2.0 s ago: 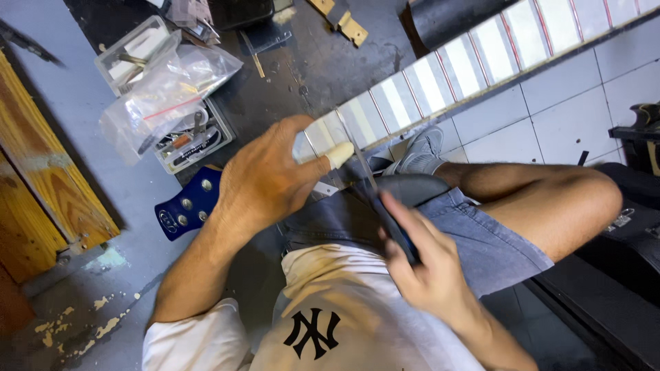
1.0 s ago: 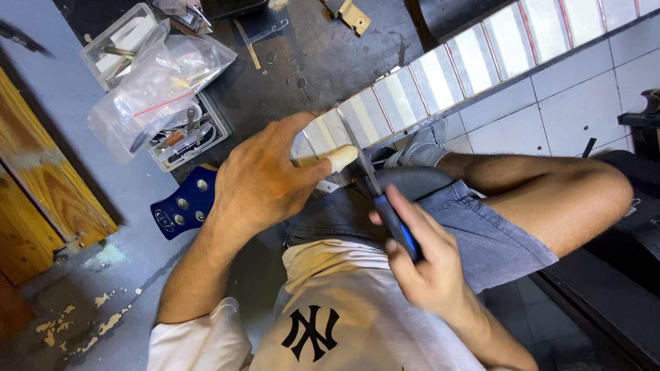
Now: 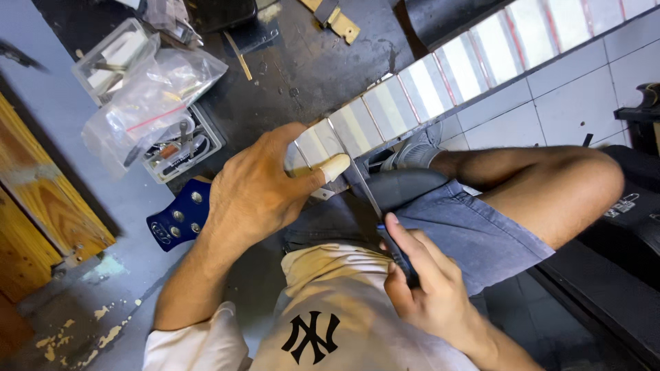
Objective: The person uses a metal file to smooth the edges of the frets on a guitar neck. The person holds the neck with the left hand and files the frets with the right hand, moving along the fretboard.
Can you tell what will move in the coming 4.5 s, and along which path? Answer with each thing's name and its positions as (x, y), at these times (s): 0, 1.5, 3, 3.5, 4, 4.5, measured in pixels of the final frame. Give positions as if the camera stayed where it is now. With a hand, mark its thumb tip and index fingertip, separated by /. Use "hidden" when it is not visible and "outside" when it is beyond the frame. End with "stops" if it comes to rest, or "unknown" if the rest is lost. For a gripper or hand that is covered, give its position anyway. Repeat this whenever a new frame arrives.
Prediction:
metal file with blue and black handle: (374, 210) (364, 181) (348, 152) (349, 152) (364, 179) (356, 165)
left hand: (315, 180)/(305, 138) (316, 169)/(311, 132) (313, 172)/(316, 157) (306, 175)/(311, 164) (322, 173)/(309, 133) (317, 172)/(307, 131)
right hand: (394, 257)/(391, 215) (386, 238)/(385, 185) (377, 216)/(364, 164) (372, 208)/(361, 151) (388, 232)/(377, 184) (384, 223)/(372, 171)

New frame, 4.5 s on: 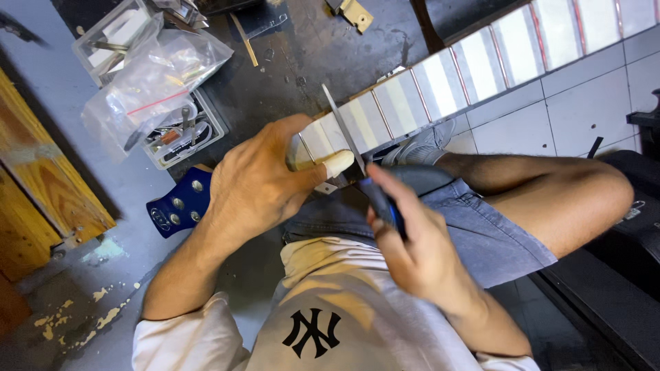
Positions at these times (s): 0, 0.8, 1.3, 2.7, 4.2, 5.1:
metal file with blue and black handle: (360, 163) (350, 143) (358, 158) (382, 208) (368, 168) (375, 200)
left hand: (319, 169)/(311, 125) (317, 172)/(316, 138) (320, 177)/(316, 139) (319, 177)/(322, 152) (305, 170)/(313, 161) (313, 173)/(316, 154)
right hand: (385, 224)/(377, 170) (370, 213)/(364, 158) (378, 220)/(374, 170) (396, 257)/(396, 206) (385, 226)/(390, 172) (391, 250)/(390, 198)

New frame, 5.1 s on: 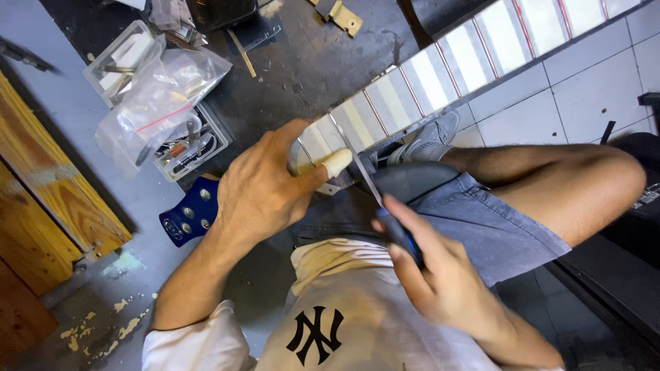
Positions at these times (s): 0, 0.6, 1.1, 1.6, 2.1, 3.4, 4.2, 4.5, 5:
metal file with blue and black handle: (376, 196) (353, 154) (356, 156) (357, 154) (388, 211) (376, 189) (349, 148) (385, 206) (388, 206)
left hand: (314, 174)/(316, 155) (314, 173)/(310, 148) (320, 177)/(315, 142) (323, 171)/(317, 122) (325, 175)/(322, 143) (320, 166)/(312, 132) (321, 162)/(317, 154) (320, 169)/(319, 134) (320, 171)/(318, 134)
right hand: (395, 243)/(391, 193) (374, 214)/(367, 159) (376, 212)/(375, 161) (380, 210)/(377, 157) (401, 255)/(403, 208) (396, 236)/(388, 186) (371, 215)/(365, 160) (401, 251)/(397, 205) (402, 248)/(396, 201)

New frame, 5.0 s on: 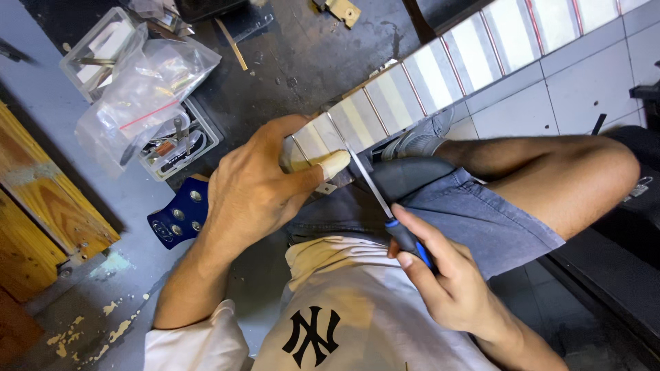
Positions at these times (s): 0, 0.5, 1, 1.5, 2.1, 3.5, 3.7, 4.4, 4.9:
metal file with blue and black handle: (386, 209) (370, 189) (366, 164) (375, 201) (377, 207) (347, 181) (367, 193) (356, 161) (347, 147)
left hand: (315, 174)/(313, 135) (311, 170)/(305, 150) (322, 174)/(305, 171) (326, 174)/(317, 164) (316, 168)/(311, 131) (313, 168)/(301, 177) (317, 171)/(305, 124) (333, 166)/(310, 125) (320, 172)/(308, 132)
right hand: (400, 253)/(394, 204) (389, 238)/(385, 187) (379, 222)/(376, 175) (395, 250)/(378, 218) (385, 252)/(383, 218) (366, 239)/(364, 195) (386, 246)/(384, 211) (377, 234)/(369, 196) (374, 229)/(364, 180)

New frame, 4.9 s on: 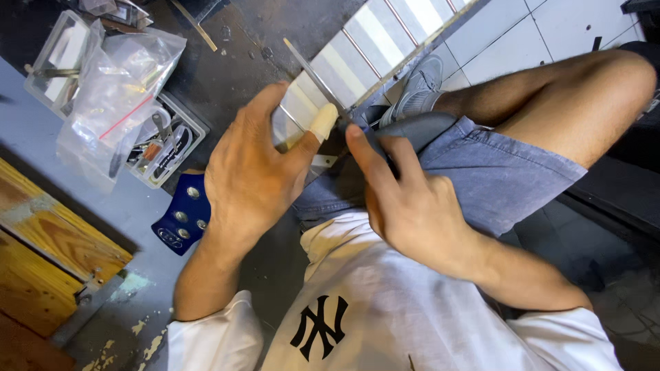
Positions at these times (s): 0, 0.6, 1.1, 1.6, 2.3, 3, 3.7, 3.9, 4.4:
metal file with blue and black handle: (337, 106) (332, 101) (334, 96) (369, 147) (367, 141) (379, 142) (344, 107) (388, 162) (349, 113)
left hand: (313, 137)/(293, 98) (318, 126)/(293, 94) (318, 121)/(293, 94) (309, 136)/(297, 105) (318, 134)/(290, 90) (300, 121)/(290, 110) (315, 124)/(292, 108) (318, 120)/(310, 123) (317, 129)/(286, 97)
right hand: (383, 189)/(362, 138) (381, 179)/(363, 131) (384, 183)/(363, 130) (398, 201)/(384, 156) (398, 201)/(382, 156) (412, 178)/(415, 128) (391, 152)/(370, 115) (417, 191)/(399, 160) (384, 163)/(364, 121)

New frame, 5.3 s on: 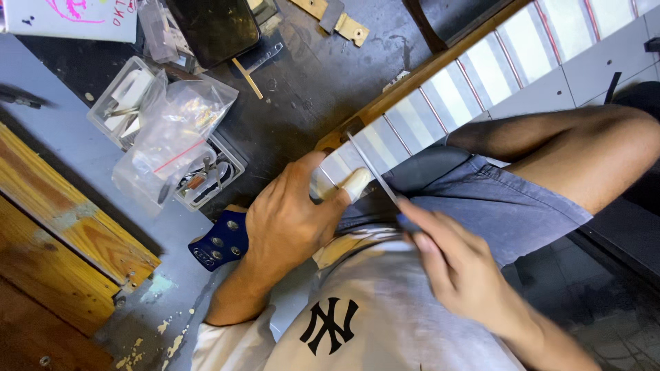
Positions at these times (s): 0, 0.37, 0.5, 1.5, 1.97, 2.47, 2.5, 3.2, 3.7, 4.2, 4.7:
metal file with blue and black handle: (395, 201) (381, 180) (410, 225) (386, 182) (399, 195) (402, 211) (404, 214) (387, 187) (376, 170) (408, 215) (386, 184)
left hand: (347, 193)/(332, 167) (350, 196)/(324, 157) (351, 193)/(322, 154) (358, 196)/(339, 161) (345, 197)/(345, 194) (348, 196)/(347, 190) (349, 196)/(348, 190) (349, 192)/(349, 184) (345, 191)/(353, 180) (347, 191)/(351, 181) (343, 192)/(343, 189)
right hand: (422, 241)/(407, 205) (411, 235)/(396, 198) (428, 257)/(417, 220) (416, 232)/(400, 194) (425, 239)/(410, 199) (428, 255)/(422, 214) (427, 257)/(421, 217) (416, 232)/(401, 192) (416, 228)/(394, 185) (439, 255)/(418, 216) (414, 223)/(397, 183)

